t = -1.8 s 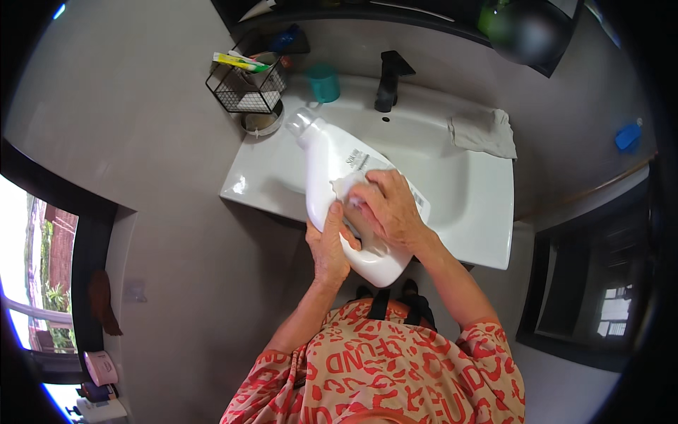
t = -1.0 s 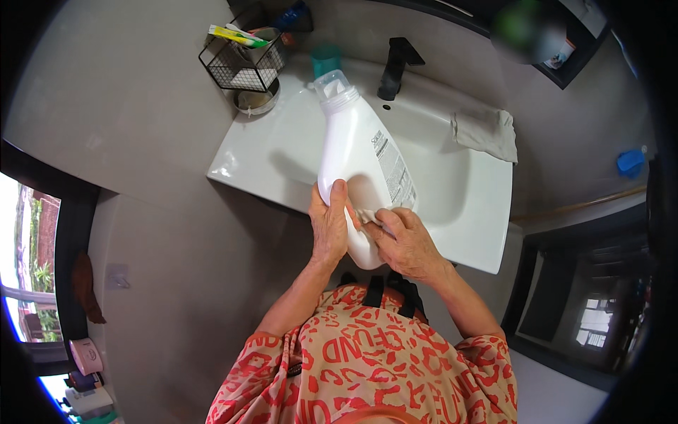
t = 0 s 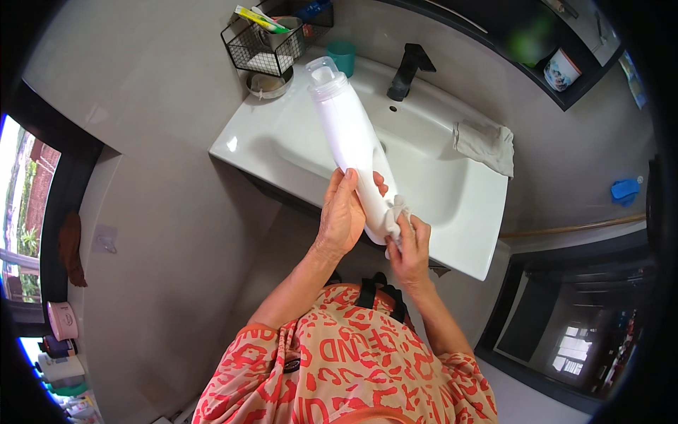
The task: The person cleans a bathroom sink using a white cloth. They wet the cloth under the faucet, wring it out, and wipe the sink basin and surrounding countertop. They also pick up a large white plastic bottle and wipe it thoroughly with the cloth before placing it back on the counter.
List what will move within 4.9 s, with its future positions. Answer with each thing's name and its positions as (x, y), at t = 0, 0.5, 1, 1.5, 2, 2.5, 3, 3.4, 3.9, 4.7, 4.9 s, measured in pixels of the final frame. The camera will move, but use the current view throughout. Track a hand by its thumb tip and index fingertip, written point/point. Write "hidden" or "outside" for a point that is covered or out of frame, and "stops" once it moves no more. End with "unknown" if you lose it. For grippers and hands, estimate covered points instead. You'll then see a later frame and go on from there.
large white plastic detergent bottle: (356, 154) (342, 149) (344, 154) (371, 157) (385, 184) (398, 212) (399, 223) (401, 223) (401, 218) (367, 209) (346, 203)
small white cloth: (394, 219) (370, 194) (384, 216) (387, 245) (399, 211) (441, 208) (417, 215) (374, 212) (341, 213) (421, 162) (413, 150)
left hand: (347, 169)/(365, 162) (337, 169)/(360, 158) (332, 179)/(354, 169) (367, 199)/(368, 193) (393, 238)/(389, 219) (404, 268)/(404, 255) (392, 275)/(399, 265) (398, 272)/(403, 262) (400, 274)/(404, 265) (362, 274)/(360, 262) (345, 270)/(332, 252)
right hand: (393, 236)/(397, 215) (362, 226)/(370, 192) (375, 234)/(384, 204) (392, 239)/(392, 220) (390, 227)/(394, 203) (437, 218)/(442, 199) (413, 229)/(411, 210) (377, 223)/(369, 207) (340, 218)/(340, 212) (411, 152)/(410, 159) (403, 154)/(398, 154)

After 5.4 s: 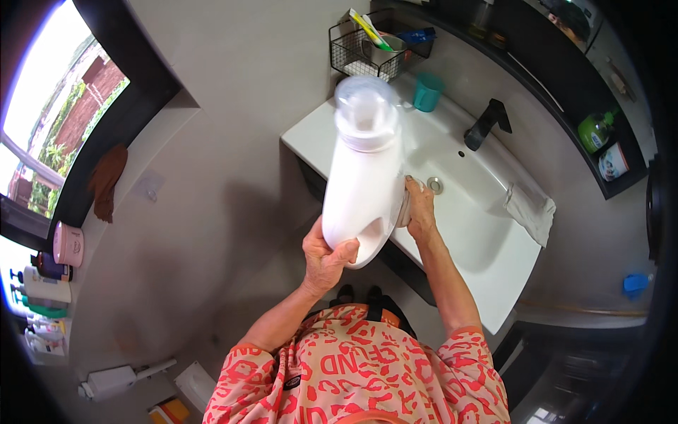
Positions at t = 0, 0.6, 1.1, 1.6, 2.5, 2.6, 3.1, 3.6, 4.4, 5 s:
large white plastic detergent bottle: (363, 182) (314, 194) (287, 228) (269, 275) (180, 323) (175, 324) (184, 320) (183, 310) (251, 211) (291, 153)
small white cloth: (407, 207) (393, 241) (363, 240) (327, 239) (209, 264) (221, 267) (277, 274) (277, 306) (304, 216) (352, 133)
left hand: (357, 243)/(350, 218) (301, 239)/(310, 239) (305, 276)/(304, 262) (293, 300)/(289, 294) (219, 355)/(207, 335) (215, 358)/(203, 338) (207, 353)/(207, 332) (192, 347)/(200, 339) (305, 258)/(291, 242) (283, 192)/(216, 144)
right hand: (408, 178)/(397, 179) (390, 210)/(373, 220) (368, 218)/(338, 228) (332, 240)/(323, 234) (213, 279)/(210, 269) (214, 278)/(213, 274) (266, 264)/(248, 266) (266, 278)/(242, 279) (278, 242)/(295, 220) (341, 177)/(337, 142)

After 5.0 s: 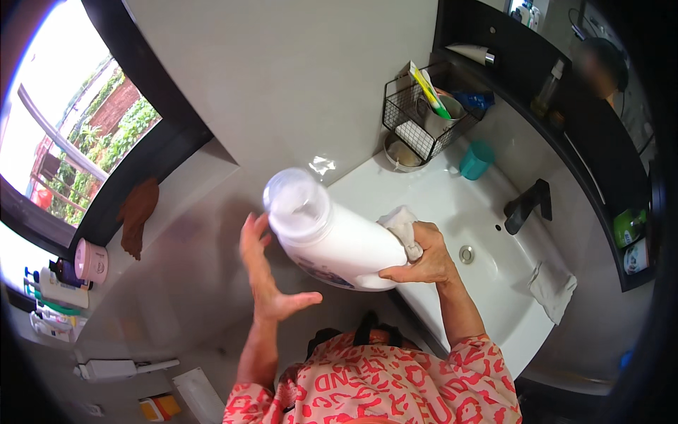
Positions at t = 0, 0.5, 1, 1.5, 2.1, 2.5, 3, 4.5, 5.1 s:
large white plastic detergent bottle: (335, 241) (329, 189) (347, 165) (311, 181) (304, 179) (314, 174) (333, 170) (365, 163) (368, 167)
small white cloth: (400, 229) (426, 209) (388, 221) (382, 189) (371, 215) (368, 192) (369, 236) (469, 341) (479, 364)
left hand: (324, 286)/(257, 223) (336, 226)/(289, 191) (356, 193)/(312, 165) (317, 215)/(268, 194) (305, 212)/(264, 192) (322, 208)/(273, 186) (342, 198)/(298, 174) (359, 185)/(321, 155) (394, 269)/(398, 259)
right hand: (382, 274)/(384, 237) (425, 206)/(422, 197) (390, 229)/(400, 216) (373, 199)/(379, 182) (345, 226)/(339, 213) (373, 206)/(373, 193) (371, 254)/(366, 239) (454, 345)/(474, 332) (464, 363)/(480, 350)

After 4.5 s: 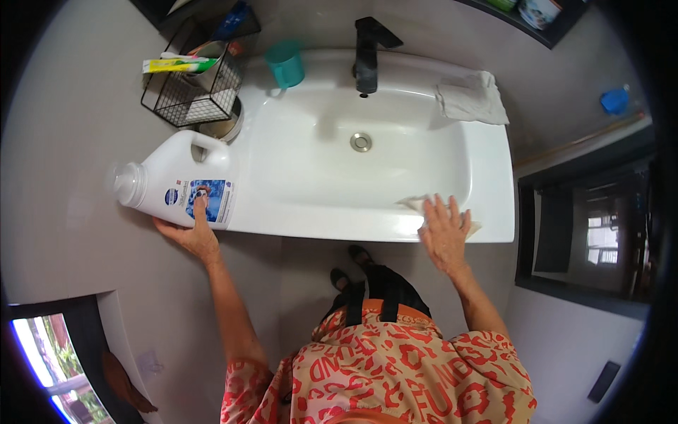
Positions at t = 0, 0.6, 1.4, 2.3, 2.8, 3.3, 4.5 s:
small white cloth: (434, 213) (466, 222) (480, 163) (466, 104) (396, 67) (486, 83) (496, 130)
light grey rag: (472, 101) (472, 101) (472, 101) (369, 222) (361, 217) stops
left hand: (199, 198)/(157, 208) (297, 228)/(289, 219) (473, 130)/(475, 115) (348, 228)/(334, 223) (370, 221)/(356, 214) (371, 221)/(357, 215) (364, 211)/(350, 210)
right hand: (424, 228)/(432, 201) (450, 234)/(454, 211) (481, 191)/(479, 168) (446, 107)/(447, 89) (394, 84)/(391, 64) (484, 85)/(489, 84) (484, 151)/(492, 131)

